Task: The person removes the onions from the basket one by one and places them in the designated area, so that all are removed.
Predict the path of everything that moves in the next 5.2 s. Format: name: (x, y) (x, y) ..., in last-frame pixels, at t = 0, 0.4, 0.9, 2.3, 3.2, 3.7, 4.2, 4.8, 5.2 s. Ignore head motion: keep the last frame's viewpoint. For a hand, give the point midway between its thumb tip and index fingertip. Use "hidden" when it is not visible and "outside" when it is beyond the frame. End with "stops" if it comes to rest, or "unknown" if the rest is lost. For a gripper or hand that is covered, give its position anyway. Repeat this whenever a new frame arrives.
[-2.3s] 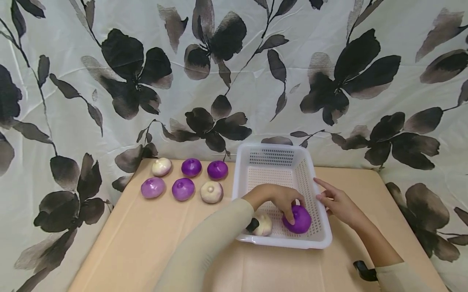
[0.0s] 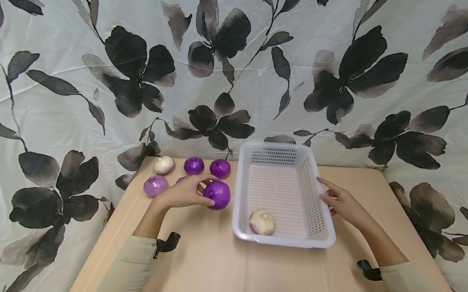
large purple onion: (216, 195) (210, 208) (204, 219) stops
left hand: (215, 194) (208, 206) (202, 218) (201, 212) (231, 194) (264, 200) (273, 212) (268, 221) (265, 223)

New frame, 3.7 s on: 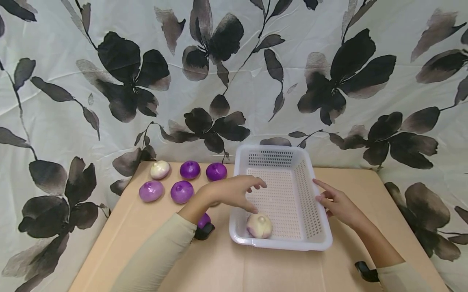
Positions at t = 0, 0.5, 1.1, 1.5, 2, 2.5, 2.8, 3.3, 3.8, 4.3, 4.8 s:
white onion with purple tinge: (259, 226) (259, 226) (262, 224) (262, 224) (262, 222) (263, 209) (252, 200) (231, 197) (201, 206) (177, 215) (168, 220)
left hand: (261, 202) (270, 214) (265, 223) (263, 225) (263, 223) (261, 210) (251, 201) (228, 196) (200, 205) (175, 215) (164, 221)

